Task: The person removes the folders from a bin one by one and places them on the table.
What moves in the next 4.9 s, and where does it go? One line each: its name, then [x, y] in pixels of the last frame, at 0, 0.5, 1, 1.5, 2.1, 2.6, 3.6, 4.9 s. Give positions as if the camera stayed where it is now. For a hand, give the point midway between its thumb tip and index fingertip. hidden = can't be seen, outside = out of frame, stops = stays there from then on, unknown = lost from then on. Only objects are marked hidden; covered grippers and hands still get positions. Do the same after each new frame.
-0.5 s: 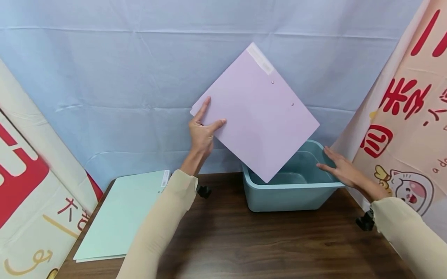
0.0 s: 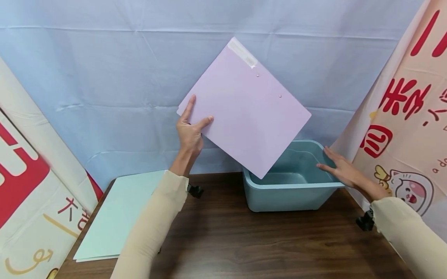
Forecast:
lavender folder: [245, 108] [235, 112] [226, 116] [212, 124] [193, 136] [183, 150] [183, 175] [199, 196]
left hand: [209, 107] [198, 108] [188, 111] [175, 114] [157, 119] [149, 128] [158, 144] [184, 161]

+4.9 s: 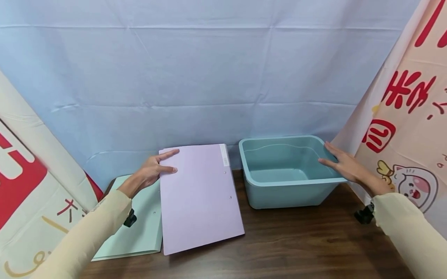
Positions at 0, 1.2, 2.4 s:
lavender folder: [200, 196] [206, 202] [206, 208]
left hand: [183, 161] [194, 171] [195, 179]

